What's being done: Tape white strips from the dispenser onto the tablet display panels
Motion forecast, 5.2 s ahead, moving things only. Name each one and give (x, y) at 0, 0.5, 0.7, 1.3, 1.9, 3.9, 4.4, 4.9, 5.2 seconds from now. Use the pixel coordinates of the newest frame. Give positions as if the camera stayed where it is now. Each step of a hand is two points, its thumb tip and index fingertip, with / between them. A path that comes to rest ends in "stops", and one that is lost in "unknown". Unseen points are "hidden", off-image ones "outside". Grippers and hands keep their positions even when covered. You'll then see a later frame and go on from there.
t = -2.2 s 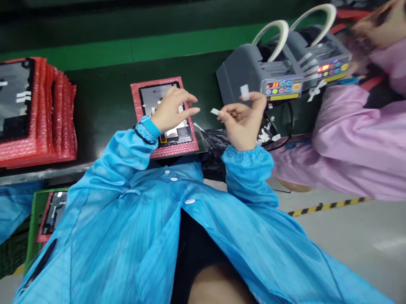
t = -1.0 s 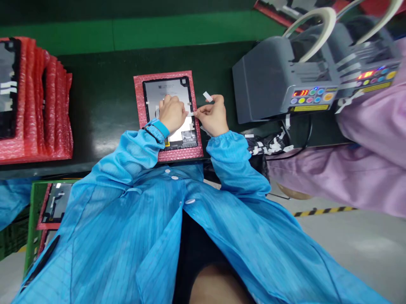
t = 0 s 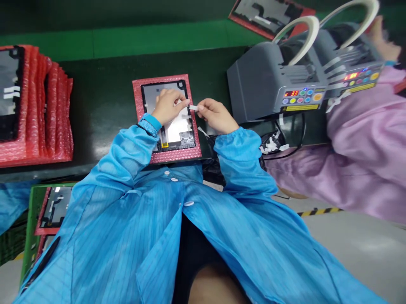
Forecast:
tablet display panel on pink bubble wrap: (167, 118) (167, 118) (167, 118) (167, 118) (168, 119) outside stops
tablet display panel on pink bubble wrap: (268, 14) (268, 14) (268, 14) (268, 14) (268, 14) hidden (175, 11) (169, 107) (164, 120)
white tape strip: (193, 107) (189, 110) (187, 111) (186, 113) (11, 90) stops
left hand: (187, 103)/(181, 106) (183, 107)/(179, 111) (183, 108)/(178, 113) (184, 111)/(180, 112) (143, 108)/(136, 111) (142, 125)/(145, 127) (138, 113)/(139, 112) (151, 108)/(152, 106) (144, 122)/(139, 107)
right hand: (194, 105)/(198, 112) (188, 109)/(193, 111) (186, 110)/(190, 112) unknown

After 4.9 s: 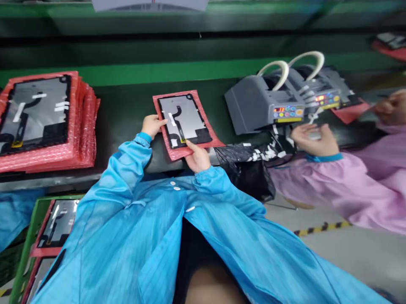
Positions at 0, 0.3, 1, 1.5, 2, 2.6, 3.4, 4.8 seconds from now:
tablet display panel on pink bubble wrap: (184, 121) (178, 132) stops
white tape strip: hidden hidden (207, 122) (174, 121) (174, 120) hidden hidden hidden
white tape strip: hidden hidden hidden hidden hidden (277, 129) (308, 126) (205, 114)
white tape strip: hidden hidden hidden hidden hidden hidden (276, 128) (195, 131)
left hand: (166, 122)/(167, 120) (159, 133)/(155, 121) (176, 133)/(176, 126) (178, 137)/(176, 128) (175, 136)/(177, 122) (190, 128)/(190, 114) (209, 134)/(205, 128) (192, 129)/(189, 133)
right hand: (183, 140)/(185, 141) (252, 142)/(249, 149) (210, 119)/(212, 127) (179, 119)/(178, 122) (177, 119)/(179, 118) (285, 125)/(273, 137) (285, 127)/(297, 132) (194, 128)/(202, 118)

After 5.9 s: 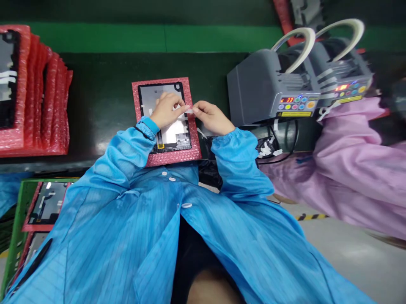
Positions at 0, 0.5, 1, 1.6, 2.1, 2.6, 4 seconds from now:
tablet display panel on pink bubble wrap: (165, 118) (165, 118) (165, 118) (165, 118) (167, 126) (60, 94) (3, 63)
stack of panels in pink bubble wrap: (33, 95) (33, 95) (33, 95) (33, 95) (33, 95) (33, 95) (20, 86)
left hand: (188, 106)/(180, 110) (180, 110)/(177, 115) (181, 111)/(178, 116) (178, 111)/(174, 110) (165, 154)/(173, 167) (63, 156)/(72, 175) outside/(17, 102)
right hand: (188, 108)/(192, 115) (183, 111)/(187, 115) (184, 113)/(186, 116) (189, 123)/(183, 121) (149, 92)/(162, 89) (10, 9)/(49, 3) (29, 5)/(42, 48)

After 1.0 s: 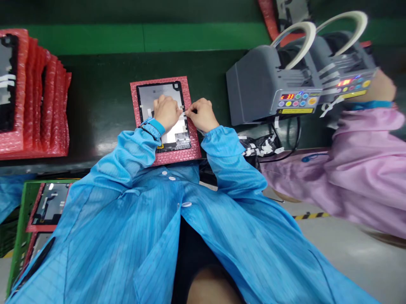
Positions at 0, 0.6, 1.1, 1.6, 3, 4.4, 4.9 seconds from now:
tablet display panel on pink bubble wrap: (164, 118) (164, 118) (166, 126) (55, 97) (1, 66) outside outside
tablet display panel on pink bubble wrap: (292, 13) (292, 13) (292, 13) (292, 13) (292, 13) hidden (183, 12)
stack of panels in pink bubble wrap: (32, 98) (32, 98) (32, 98) (32, 98) (49, 100) outside outside
left hand: (180, 110)/(177, 115) (177, 110)/(172, 109) (165, 154)/(173, 167) (62, 157)/(71, 176) outside/(17, 105) outside (143, 41)/(150, 62)
right hand: (184, 112)/(186, 115) (188, 122)/(182, 120) (148, 92)/(160, 89) (5, 13)/(44, 5) (26, 9)/(40, 50) unknown

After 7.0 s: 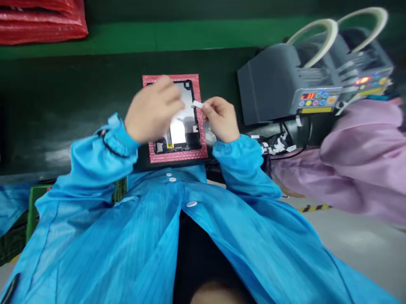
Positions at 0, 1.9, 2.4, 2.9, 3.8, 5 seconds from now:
white tape strip: (197, 104) (171, 101) stops
white tape strip: hidden (299, 117) (329, 121) (338, 112) (223, 93) (210, 101)
white tape strip: hidden hidden (299, 119) (284, 117) (201, 114) (192, 119)
right hand: (201, 102)/(203, 112) (304, 122)/(300, 128) (318, 126)/(317, 129) (285, 121)/(316, 124) (203, 114)/(215, 103) (202, 110)/(209, 107)

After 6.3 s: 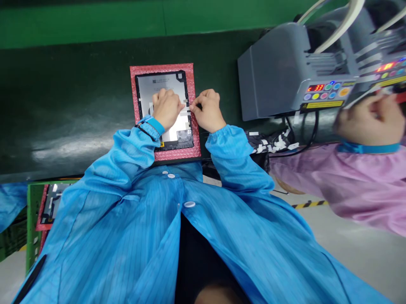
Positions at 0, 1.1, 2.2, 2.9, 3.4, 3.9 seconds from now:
tablet display panel on pink bubble wrap: (164, 111) (164, 115) (46, 106) stops
white tape strip: (187, 109) (67, 94) stops
left hand: (185, 105)/(177, 110) (133, 117)/(134, 118) (115, 96)/(112, 97) (158, 90)/(154, 97) (158, 90)/(154, 96) (156, 80)/(153, 89)
right hand: (185, 105)/(188, 108) (193, 117)/(190, 117) (145, 130)/(143, 126) (177, 141)/(174, 142) (179, 143)/(176, 145) (190, 140)/(188, 141)

